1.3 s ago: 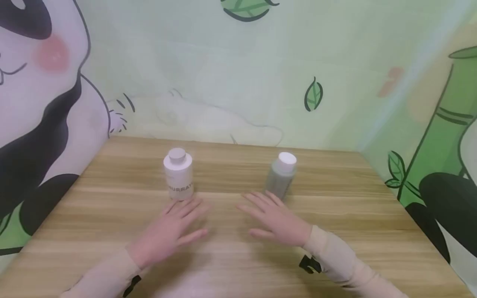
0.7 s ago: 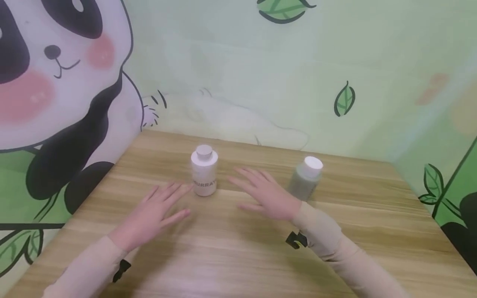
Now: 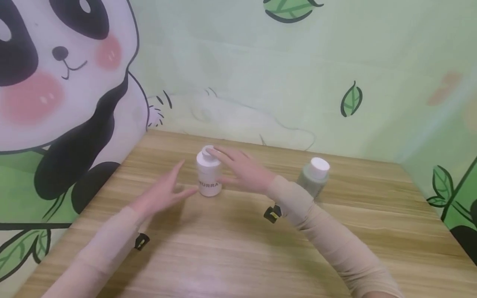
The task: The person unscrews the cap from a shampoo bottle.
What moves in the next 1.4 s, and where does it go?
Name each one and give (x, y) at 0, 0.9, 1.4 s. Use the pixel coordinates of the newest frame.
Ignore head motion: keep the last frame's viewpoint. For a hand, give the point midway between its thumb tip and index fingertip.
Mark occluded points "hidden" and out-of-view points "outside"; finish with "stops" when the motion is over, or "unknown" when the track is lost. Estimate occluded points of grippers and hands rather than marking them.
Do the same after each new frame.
left hand: (192, 170) (215, 163) (216, 166)
right hand: (212, 163) (203, 151) (205, 152)

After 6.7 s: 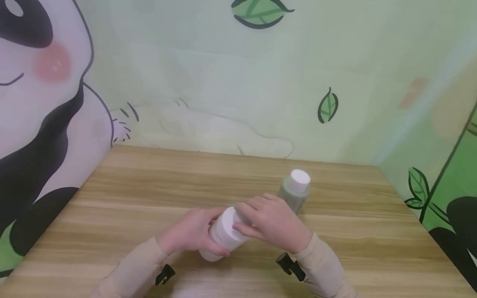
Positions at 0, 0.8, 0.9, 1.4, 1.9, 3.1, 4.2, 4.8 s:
silver-gray bottle cap: (241, 218) (242, 221) (243, 221) (244, 221) (245, 224) stops
right hand: (233, 213) (234, 218) (234, 219) (236, 219) (239, 222) stops

